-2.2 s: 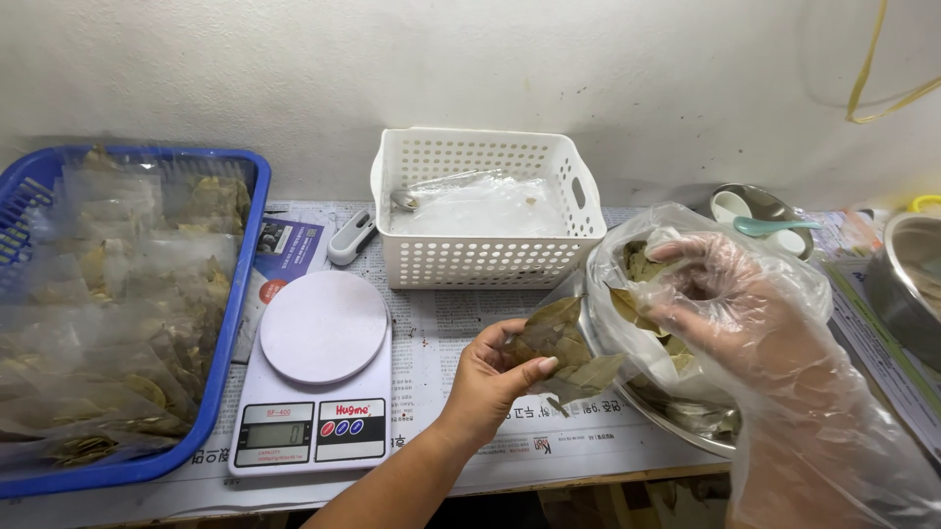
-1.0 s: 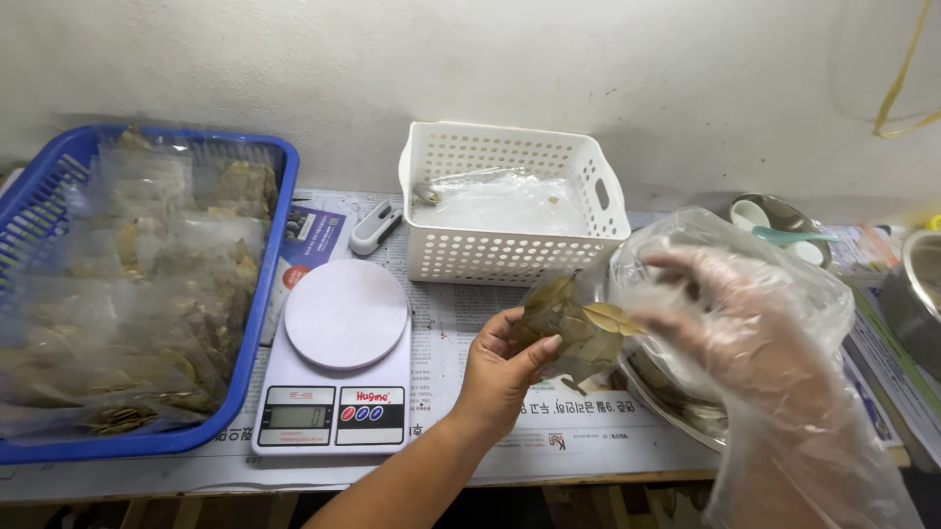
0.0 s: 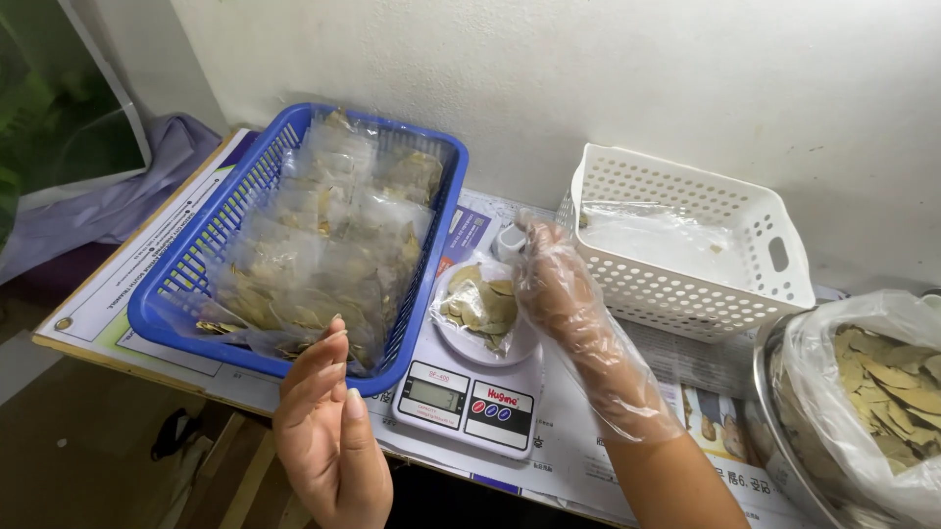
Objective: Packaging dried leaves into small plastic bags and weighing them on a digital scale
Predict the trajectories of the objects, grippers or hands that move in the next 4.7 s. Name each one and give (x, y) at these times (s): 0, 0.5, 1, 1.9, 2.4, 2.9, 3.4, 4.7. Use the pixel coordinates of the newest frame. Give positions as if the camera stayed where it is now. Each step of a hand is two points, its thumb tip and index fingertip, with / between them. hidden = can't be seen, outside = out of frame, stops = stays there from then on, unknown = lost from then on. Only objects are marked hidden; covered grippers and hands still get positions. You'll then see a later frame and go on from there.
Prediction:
small plastic bag of dried leaves: (479, 306) (479, 306) (479, 306) (485, 306) (494, 199) (453, 136) (404, 178) (421, 184)
left hand: (348, 398)/(339, 372) (373, 388)/(377, 368) (390, 396)/(399, 375) (528, 425)/(498, 344) (505, 421)/(519, 361) (429, 252)/(421, 204) (400, 276)/(398, 250) (419, 188)/(434, 190)
right hand: (532, 259)/(523, 217) (584, 285)/(545, 243) (568, 295)/(532, 248) (492, 267)/(498, 258) (516, 174)/(515, 197) (489, 118)/(475, 139) (433, 129)/(413, 129) (628, 211)/(609, 204)

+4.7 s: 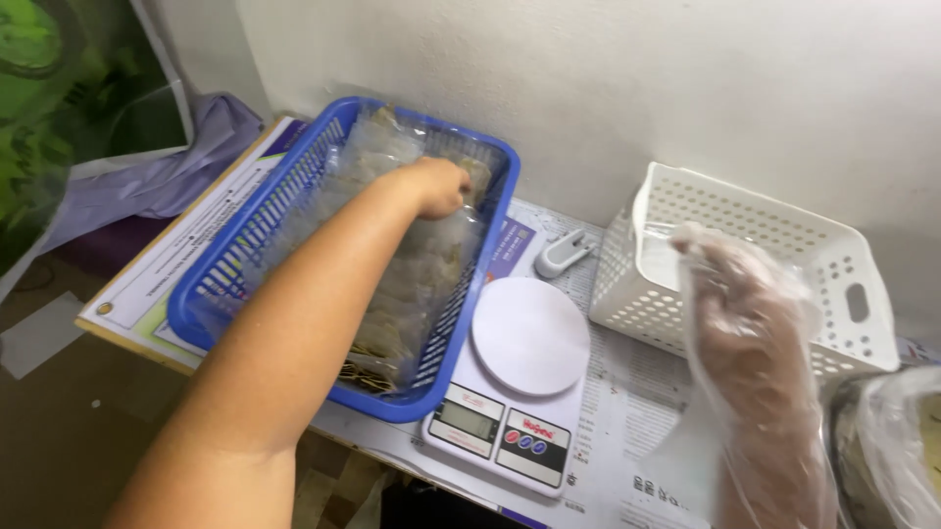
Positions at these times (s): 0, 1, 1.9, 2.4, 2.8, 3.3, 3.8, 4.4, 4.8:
small clear plastic bag: hidden (696, 273) (846, 421) (787, 411) (752, 410) (772, 452) (745, 398) (746, 376) (808, 390)
left hand: (459, 192)/(474, 194) (666, 279)/(676, 266) (885, 420)/(847, 411) (781, 381)/(765, 380) (746, 404)/(737, 389) (750, 434)/(732, 443) (729, 366)/(730, 388) (745, 378)/(727, 377) (785, 386)/(762, 345)
right hand: (701, 255)/(678, 242) (841, 450)/(844, 426) (822, 434)/(826, 407) (807, 456)/(795, 452) (790, 480)/(735, 458) (858, 493)/(818, 498) outside outside (879, 460)/(874, 379)

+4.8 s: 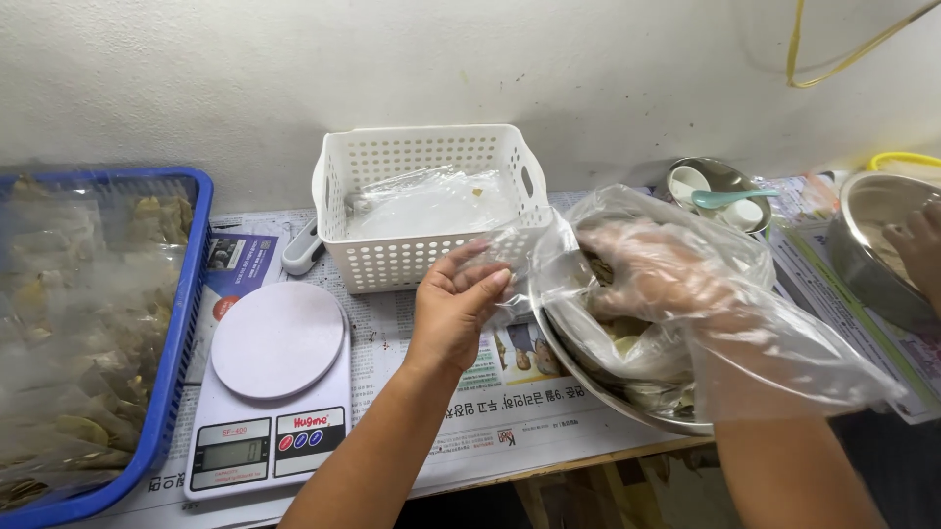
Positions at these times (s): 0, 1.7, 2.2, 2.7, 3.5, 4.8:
small clear plastic bag: (529, 266) (557, 268) (556, 261) (563, 252) (556, 259) (515, 299)
handful of dried leaves: hidden (650, 230) (643, 235) (628, 217) hidden hidden
left hand: (506, 272)/(488, 246) (537, 259)/(515, 252) (536, 254)/(516, 243) (549, 259)/(509, 246) (516, 266)/(508, 266) (500, 293)/(487, 286)
right hand: (584, 298)/(572, 232) (677, 246)/(668, 226) (639, 248)/(649, 226) (625, 220)/(622, 210) (696, 287)/(678, 276) (679, 293)/(648, 288)

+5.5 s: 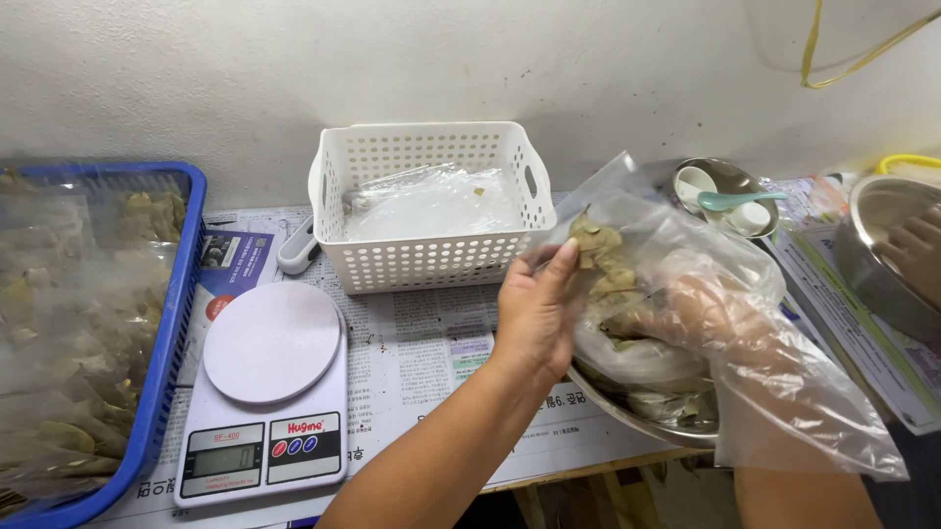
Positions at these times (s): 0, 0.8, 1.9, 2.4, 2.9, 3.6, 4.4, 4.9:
small clear plastic bag: (591, 244) (513, 297) (535, 317) (542, 305) (547, 309) (507, 287) (533, 309) (546, 316)
handful of dried leaves: hidden hidden (603, 240) (585, 275) (574, 286) hidden hidden hidden
handful of dried leaves: hidden hidden hidden hidden hidden (619, 253) (633, 250) (633, 219)
left hand: (574, 249)/(553, 246) (492, 292)/(474, 295) (512, 303)/(496, 299) (527, 296)/(506, 293) (517, 301)/(498, 296) (482, 280)/(483, 263) (515, 299)/(503, 283) (524, 303)/(515, 289)
right hand: (684, 202)/(755, 190) (592, 296)/(603, 293) (618, 229)/(632, 222) (584, 251)/(608, 248) (583, 261)/(599, 272) (603, 272)/(610, 241) (642, 255)/(645, 249) (631, 231)/(693, 197)

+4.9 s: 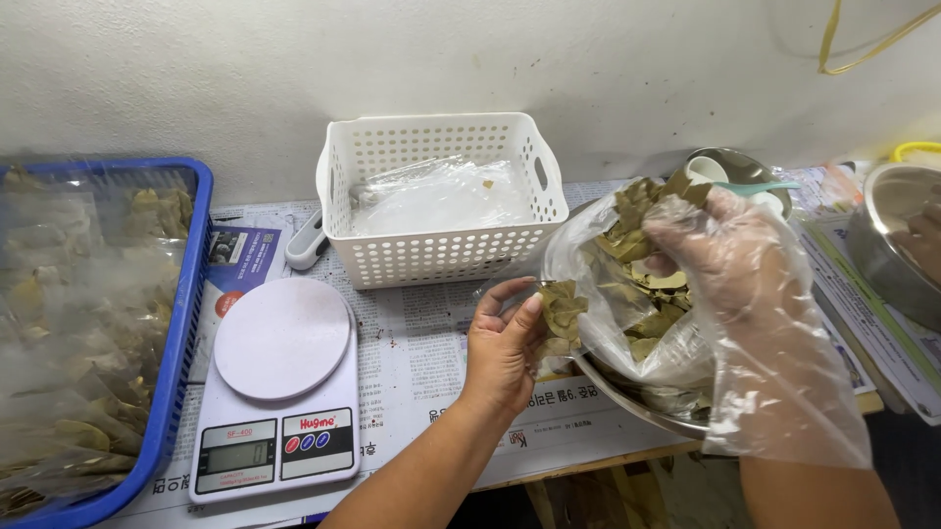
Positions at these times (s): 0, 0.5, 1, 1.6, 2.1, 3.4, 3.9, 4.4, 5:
small clear plastic bag: (557, 312) (559, 312) (557, 314) (576, 312) (573, 310) (642, 279) (596, 268) (536, 319) (529, 320)
handful of dried leaves: (647, 213) (630, 246) (622, 249) (602, 265) (640, 244) hidden hidden hidden hidden
left hand: (535, 299)/(526, 284) (541, 298)/(528, 283) (553, 310)/(526, 277) (561, 323)/(535, 284) (555, 311)/(541, 283) (609, 255)/(632, 231) (585, 284)/(580, 247) (544, 343)/(531, 300) (541, 361)/(526, 295)
right hand: (646, 225)/(707, 190) (622, 263)/(649, 237) (602, 243)/(625, 228) (592, 254)/(601, 255) (652, 221)/(673, 206) (708, 211)/(656, 225) (659, 376)/(667, 350) (530, 489)/(516, 459) (648, 260)/(660, 246)

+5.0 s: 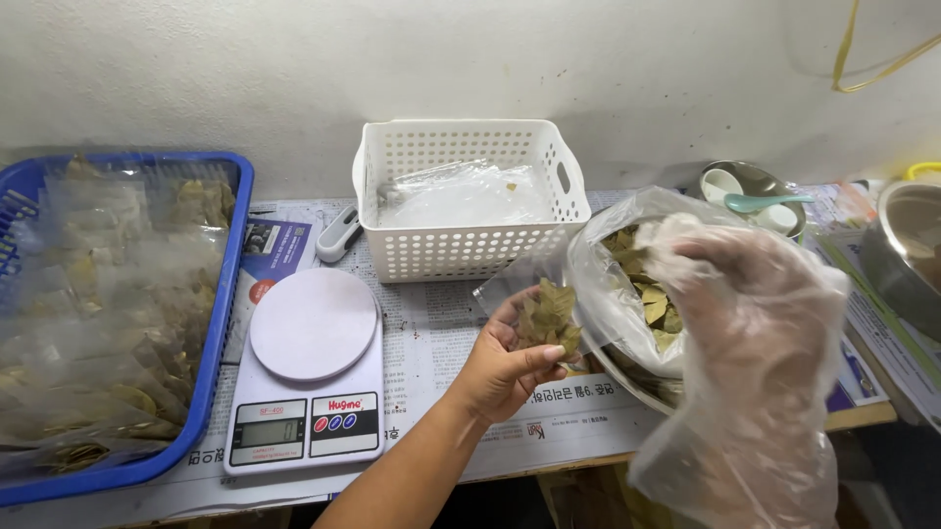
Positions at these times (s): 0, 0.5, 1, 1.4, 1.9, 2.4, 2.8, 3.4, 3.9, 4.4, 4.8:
small clear plastic bag: (547, 314) (541, 306) (554, 339) (525, 310) (571, 310) (599, 305) (610, 301) (625, 293) (632, 287) (611, 284) (564, 262)
handful of dried leaves: hidden hidden hidden hidden (670, 257) (714, 239) (715, 205) (695, 238) (688, 249) hidden hidden
left hand: (558, 353)/(543, 292) (555, 350)/(537, 294) (545, 353)/(563, 322) (531, 314)/(512, 291) (575, 310)/(544, 276) (586, 309)/(557, 281) (594, 309)/(565, 275) (612, 298)/(582, 267) (612, 301)/(585, 268) (589, 296)/(561, 264) (551, 270)/(520, 241)
right hand: (668, 250)/(680, 238) (642, 249)/(609, 236) (598, 297)/(589, 292) (658, 239)/(652, 240) (658, 279)/(671, 282) (709, 237)/(735, 209) (717, 198)/(772, 194) (696, 228)/(710, 214) (695, 225)/(716, 201) (686, 205)/(668, 218) (645, 311)/(657, 295)

